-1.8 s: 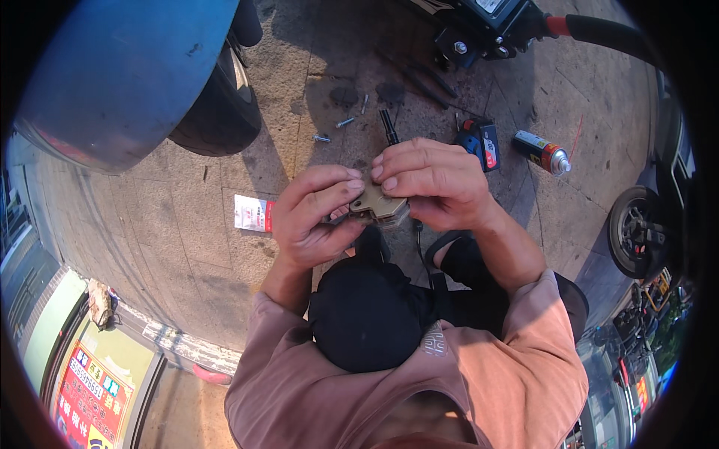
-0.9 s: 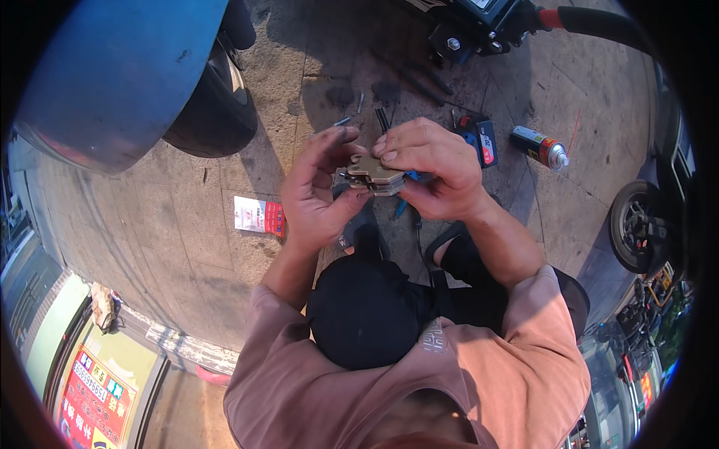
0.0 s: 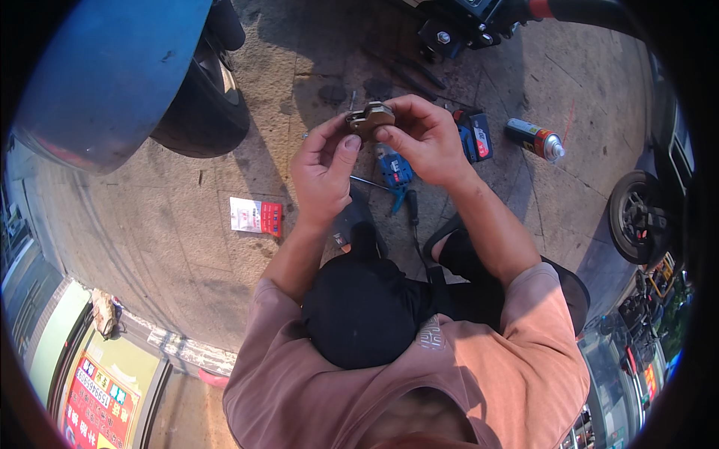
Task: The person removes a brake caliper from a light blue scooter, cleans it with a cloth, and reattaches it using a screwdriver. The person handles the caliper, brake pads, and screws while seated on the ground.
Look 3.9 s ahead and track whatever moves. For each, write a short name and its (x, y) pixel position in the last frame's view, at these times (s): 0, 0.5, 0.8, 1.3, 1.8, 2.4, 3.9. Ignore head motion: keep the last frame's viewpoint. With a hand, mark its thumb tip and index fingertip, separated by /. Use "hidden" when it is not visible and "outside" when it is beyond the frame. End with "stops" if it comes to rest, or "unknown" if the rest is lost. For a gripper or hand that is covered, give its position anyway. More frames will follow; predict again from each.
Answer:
pair of brass-colored brake pads: (370, 119) (363, 132) (359, 111) (417, 100) outside outside outside
left hand: (352, 141)/(346, 114) (350, 152)/(344, 128) (345, 127)/(342, 103) outside outside outside outside
right hand: (378, 134)/(376, 113) (373, 148)/(367, 126) (366, 126)/(364, 107) (421, 111)/(419, 95) (332, 5)/outside outside outside

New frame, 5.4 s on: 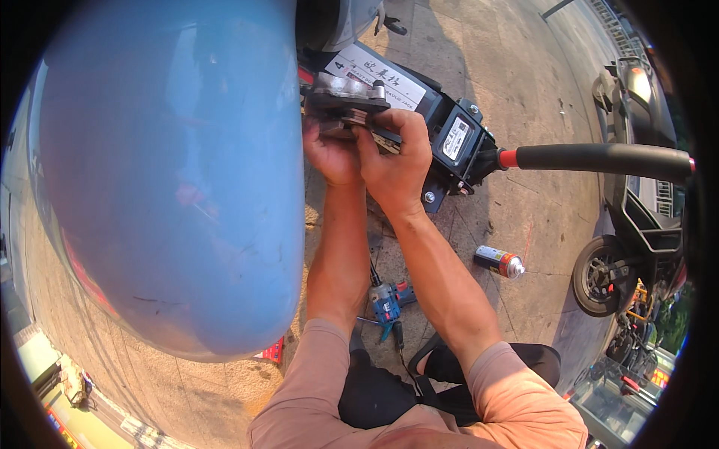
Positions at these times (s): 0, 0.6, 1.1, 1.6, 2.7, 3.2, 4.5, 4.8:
pair of brass-colored brake pads: (368, 126) (356, 121) (343, 116) (341, 117) (345, 98) (345, 99) (340, 106) (327, 103)
silver and black brake caliper: (345, 100) (346, 98) (346, 97) (343, 98) (336, 94) (336, 95) (333, 103) (321, 108)
left hand: (295, 124)/(320, 88) (299, 119)/(324, 88) (296, 120)/(323, 91) (292, 123)/(328, 92) (291, 97)/(322, 72) (294, 129)/(323, 88) (287, 132)/(329, 91) (292, 125)/(317, 87)
right hand: (363, 131)/(375, 123) (361, 127)/(368, 110) (355, 126)/(359, 112) (357, 133)/(359, 119) (348, 135)/(347, 61) (347, 135)/(344, 66) (347, 139)/(354, 61) (398, 185)/(398, 173)

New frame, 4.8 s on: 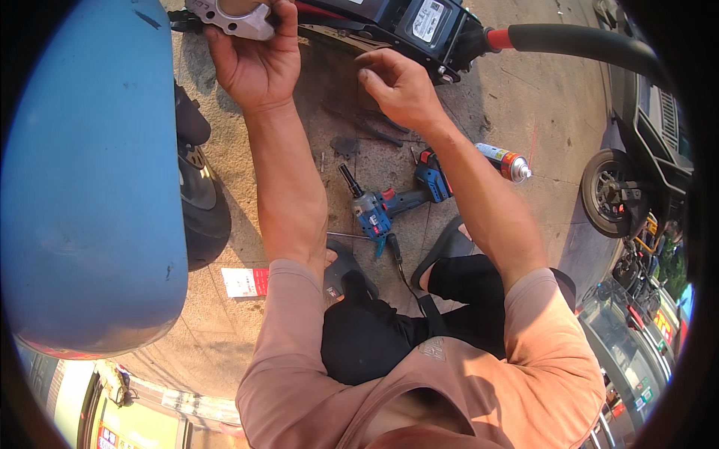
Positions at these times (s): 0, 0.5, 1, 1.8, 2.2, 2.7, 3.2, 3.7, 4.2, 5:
pair of brass-colored brake pads: (238, 6) (244, 5) (249, 4) (249, 3) (251, 0) outside outside outside outside outside
silver and black brake caliper: (233, 13) (235, 12) (241, 6) (242, 5) (240, 1) outside outside outside stops
metal retaining pin: hidden (318, 166) (337, 41) (255, 3) (203, 17) (181, 27) (159, 38) hidden hidden hidden
left hand: (199, 44)/outside (196, 46)/outside (201, 47)/outside (199, 45)/outside (205, 47)/outside (223, 35)/outside (219, 40)/outside (219, 34)/outside (226, 29)/outside (226, 30)/outside
right hand: (359, 77)/(358, 65) (328, 163)/(324, 159) (348, 61)/(340, 32) (300, 31)/(297, 8) (254, 34)/(260, 13) (253, 33)/(258, 15) (256, 33)/(254, 21) (254, 34)/(271, 15) (261, 24)/(268, 7) (257, 28)/outside

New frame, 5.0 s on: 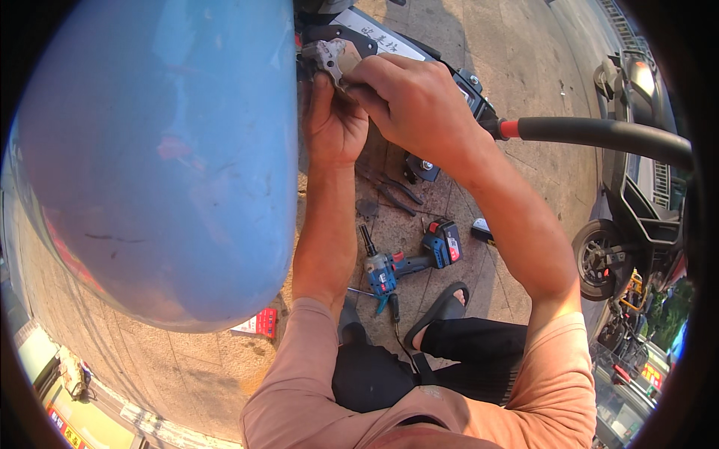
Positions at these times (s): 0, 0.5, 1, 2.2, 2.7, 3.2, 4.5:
pair of brass-colored brake pads: (349, 58) (347, 54) (342, 63) (334, 68) (335, 70) (332, 70) (343, 62)
silver and black brake caliper: (334, 56) (333, 54) (330, 60) (324, 69) (324, 70) (322, 72) (328, 64)
metal retaining pin: hidden hidden hidden (323, 98) (325, 100) (323, 98) (339, 98)
left hand: (308, 81)/(326, 52) (308, 80)/(332, 53) (299, 92)/(333, 63) (290, 96)/(324, 58) (290, 95)/(324, 58) (289, 95)/(322, 60) (310, 99)/(325, 63)
right hand: (350, 94)/(361, 72) (349, 95)/(353, 80) (347, 106)/(347, 91) (361, 92)/(346, 65) (360, 93)/(347, 66) (359, 96)/(346, 68) (347, 92)/(350, 81)

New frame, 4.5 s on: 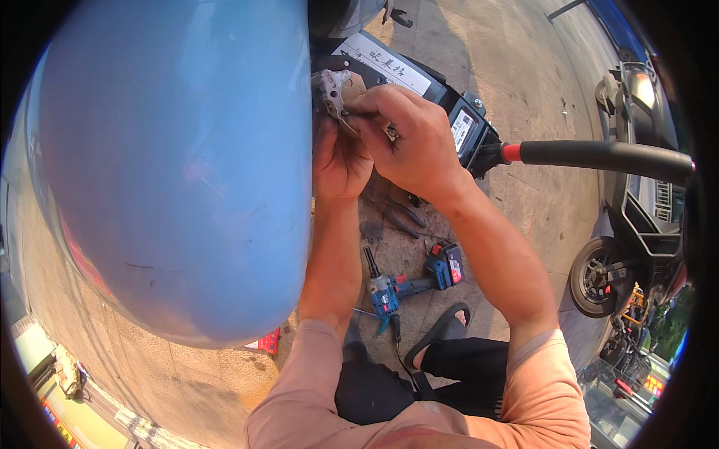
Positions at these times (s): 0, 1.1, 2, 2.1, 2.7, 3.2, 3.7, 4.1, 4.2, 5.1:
pair of brass-colored brake pads: (353, 89) hidden hidden hidden hidden hidden hidden (343, 125) stops
silver and black brake caliper: (338, 90) hidden (349, 129) (349, 129) (348, 129) stops
left hand: (320, 125)/(335, 89) (325, 108)/(327, 81) (322, 107)/(316, 74) (323, 109)/(314, 75) (315, 116)/(318, 74) (316, 114)/(329, 76) (312, 108)/(330, 80) (306, 111)/(341, 87) (307, 111)/(339, 88) (310, 111)/(327, 92)
right hand: (356, 120)/(360, 109) (366, 93)/(365, 85) (359, 95)/(361, 85) (359, 97)/(361, 88) (343, 96)/(341, 80) (372, 102)/(347, 56) (373, 106)/(349, 53) (375, 106)/(339, 50) (375, 109)/(338, 54) (367, 96)/(336, 74)

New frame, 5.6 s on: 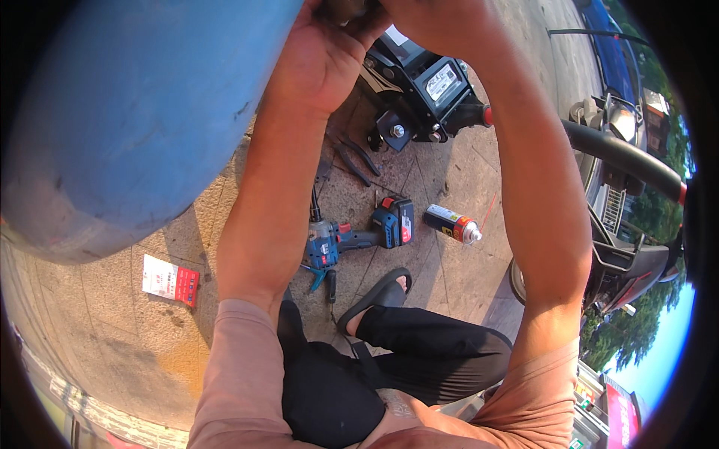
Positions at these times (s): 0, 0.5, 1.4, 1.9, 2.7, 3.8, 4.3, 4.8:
pair of brass-colored brake pads: (346, 10) (346, 12) (350, 12) (344, 10) (348, 6) outside outside hidden
silver and black brake caliper: (344, 12) (343, 16) (347, 16) (342, 13) (347, 10) outside outside outside
left hand: outside outside outside (305, 2)/outside outside outside outside outside
right hand: outside outside outside outside outside (376, 7)/outside (371, 8)/outside (365, 10)/outside

